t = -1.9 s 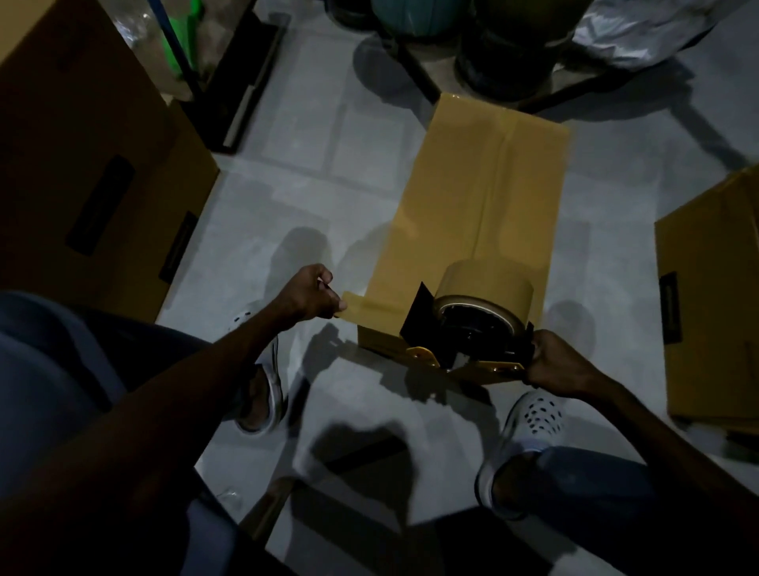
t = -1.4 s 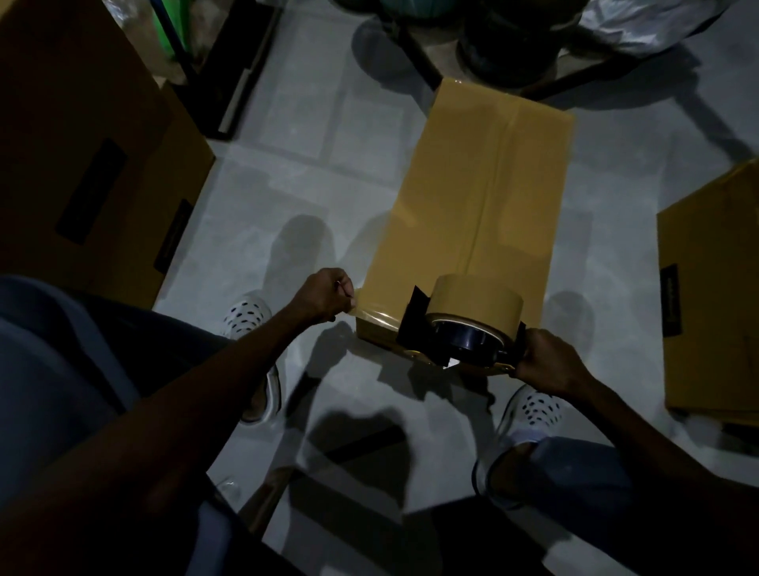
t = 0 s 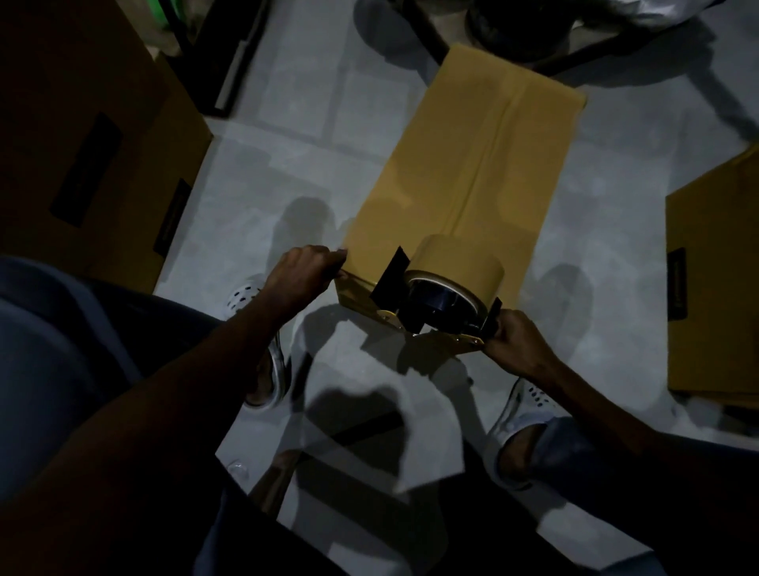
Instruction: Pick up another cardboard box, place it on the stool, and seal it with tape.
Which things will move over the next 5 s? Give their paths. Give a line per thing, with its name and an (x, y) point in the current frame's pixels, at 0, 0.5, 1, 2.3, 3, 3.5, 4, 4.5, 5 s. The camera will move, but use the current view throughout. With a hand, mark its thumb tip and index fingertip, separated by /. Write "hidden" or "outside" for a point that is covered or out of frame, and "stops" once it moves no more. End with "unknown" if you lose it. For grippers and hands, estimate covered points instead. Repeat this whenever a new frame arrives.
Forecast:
brown cardboard box: (465, 184) (473, 192) (444, 176) (441, 181) (438, 178) (430, 183) (428, 183) (412, 189) (412, 189)
yellow and black tape dispenser: (445, 295) (504, 329) (436, 304) (490, 353) (497, 371) (479, 354) (501, 343) (623, 301) outside
left hand: (337, 268)/(339, 257) (374, 287)/(351, 258) (349, 281)/(356, 239) (399, 307)/(399, 252) (423, 322)/(440, 271) (424, 323)/(440, 269) (443, 335)/(443, 270) (478, 339)/(467, 266) outside
right hand: (474, 337)/(492, 343) (526, 373)/(545, 374) (455, 351)/(464, 355) (502, 395)/(525, 397) (520, 410)/(534, 418) (496, 384)/(503, 388) (513, 388)/(519, 398) (593, 372)/(603, 380) outside

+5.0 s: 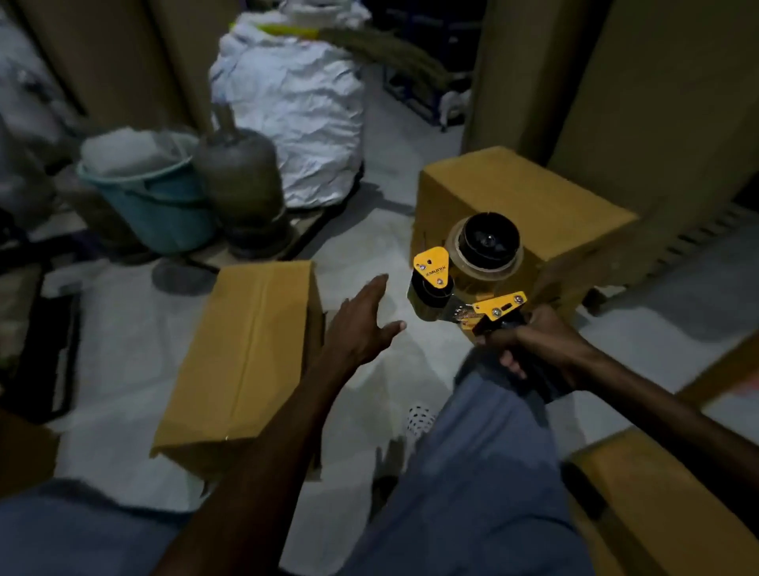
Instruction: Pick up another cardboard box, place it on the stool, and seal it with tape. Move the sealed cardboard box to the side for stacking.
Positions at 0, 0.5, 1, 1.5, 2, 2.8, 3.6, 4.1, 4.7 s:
brown cardboard box: (243, 362) (243, 362) (243, 362) (243, 362) (243, 362) (261, 350) (265, 351) (334, 263) (559, 129)
yellow and black tape dispenser: (472, 279) (679, 415) (634, 468) (638, 452) (638, 452) hidden hidden hidden hidden
left hand: (405, 321)/(381, 272) (582, 422)/(584, 369) (539, 450)/(546, 406) (545, 402)/(543, 358) (360, 322)/(346, 293) (210, 414)/(156, 422) (192, 335)/(176, 340) (260, 206)/(242, 205) (516, 121)/(492, 109)
right hand: (487, 343)/(494, 351) (701, 500)/(701, 508) (665, 545)/(663, 548) (695, 449)/(685, 415) (368, 311)/(376, 304) (281, 402)/(296, 401) (299, 318)/(305, 318) (409, 211)/(401, 216) (668, 90)/(663, 78)

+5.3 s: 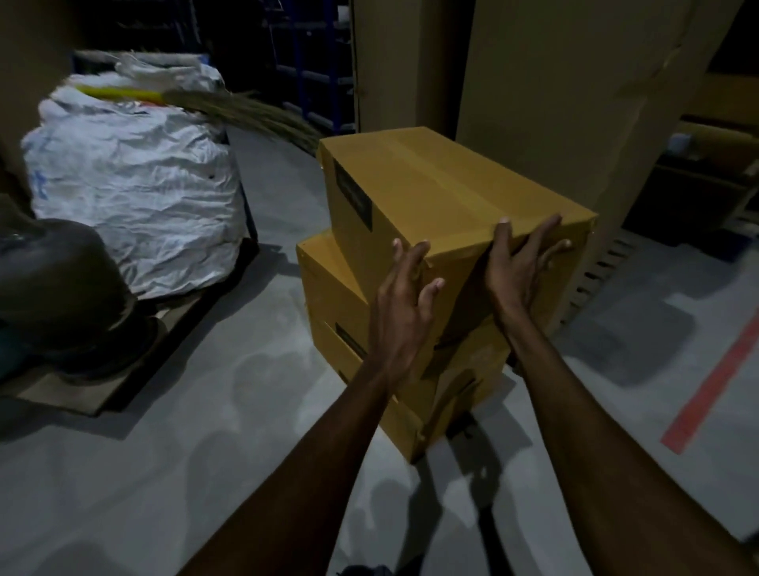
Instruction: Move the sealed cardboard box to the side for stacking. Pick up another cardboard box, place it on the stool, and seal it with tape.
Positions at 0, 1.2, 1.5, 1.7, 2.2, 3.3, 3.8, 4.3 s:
brown cardboard box: (451, 232) (100, 487) stops
left hand: (440, 277)/(423, 238) (168, 463)/(162, 387) outside unknown
right hand: (504, 218)/(555, 212) (140, 453)/(202, 388) outside unknown

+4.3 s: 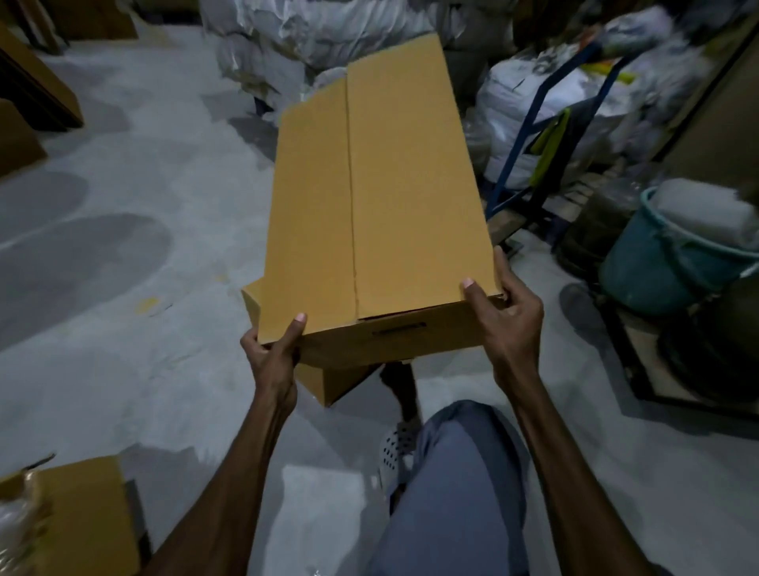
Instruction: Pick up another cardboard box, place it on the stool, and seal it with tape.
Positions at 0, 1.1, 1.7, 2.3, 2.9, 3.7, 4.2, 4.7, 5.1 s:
brown cardboard box: (374, 214) (701, 460) (611, 474) (662, 507) (656, 502) (657, 544) (654, 532) (618, 527) (615, 529)
left hand: (306, 316)/(277, 322) (587, 414)/(558, 384) (525, 460)/(489, 431) outside/(583, 550) (539, 500)/(539, 466) (533, 467)/(527, 429) (539, 479)/(527, 422) (489, 486)/(487, 437) (496, 501)/(487, 457)
right hand: (467, 281)/(499, 253) outside outside outside outside/(576, 529) outside outside outside outside

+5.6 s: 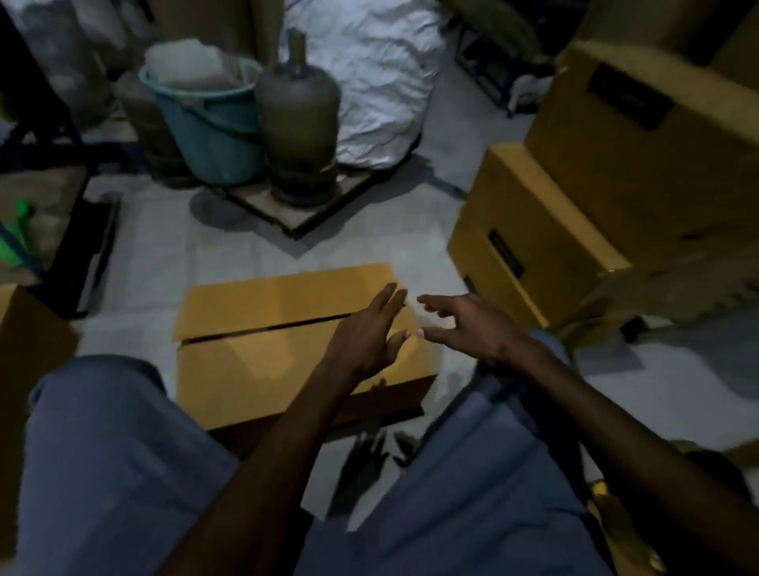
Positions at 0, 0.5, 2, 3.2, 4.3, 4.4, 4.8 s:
yellow and black tape dispenser: (676, 487) (676, 487) (515, 257) (294, 250) (311, 243) (311, 244) (317, 244)
left hand: (409, 328)/(403, 285) (676, 460)/(670, 434) (476, 253)/(473, 226) (241, 278)/(244, 268) (258, 276)/(261, 285) (261, 283)/(260, 284) (257, 290)/(247, 284)
right hand: (416, 331)/(416, 294) (751, 489)/(743, 473) (535, 319)/(528, 332) (294, 273)/(304, 289) (310, 271)/(318, 278) (312, 274)/(316, 276) (318, 278)/(318, 279)

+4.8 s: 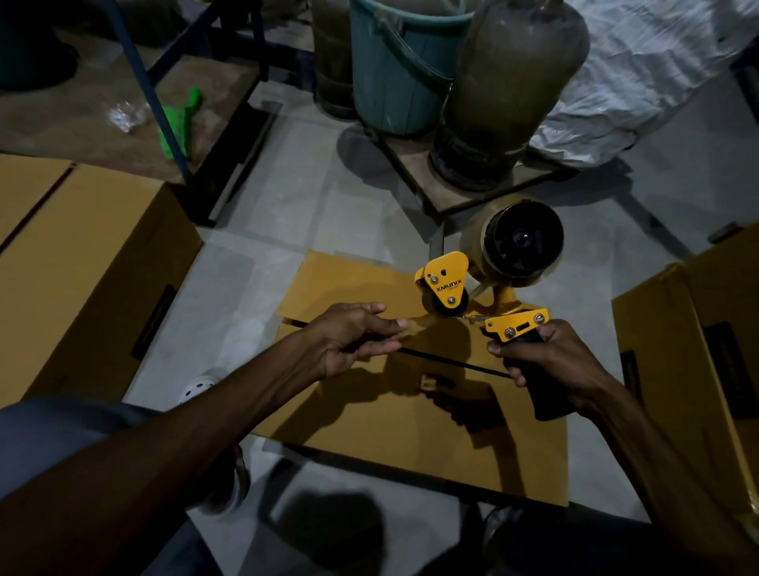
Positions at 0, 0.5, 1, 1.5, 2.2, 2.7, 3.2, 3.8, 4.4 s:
yellow and black tape dispenser: (498, 285) (501, 299) (400, 329) (379, 306) (373, 309) (375, 313) (365, 319) (373, 327) (348, 311)
brown cardboard box: (421, 386) (421, 386) (421, 386) (421, 386) (421, 386) (421, 386) (421, 386) (421, 386) (399, 361)
left hand: (400, 330)/(389, 309) (328, 313)/(312, 282) (272, 304)/(256, 278) (261, 317)/(267, 306) (256, 312)/(270, 298) (257, 311)/(266, 298) (267, 324)/(269, 309) (274, 314)/(262, 304) (276, 301)/(271, 314)
right hand: (492, 352)/(488, 348) (502, 367)/(504, 357) (442, 360)/(449, 360) (408, 343)/(412, 341) (403, 345)/(399, 338) (406, 349)/(404, 345) (394, 353)/(393, 349) (395, 361)/(397, 357) (371, 352)/(369, 351)

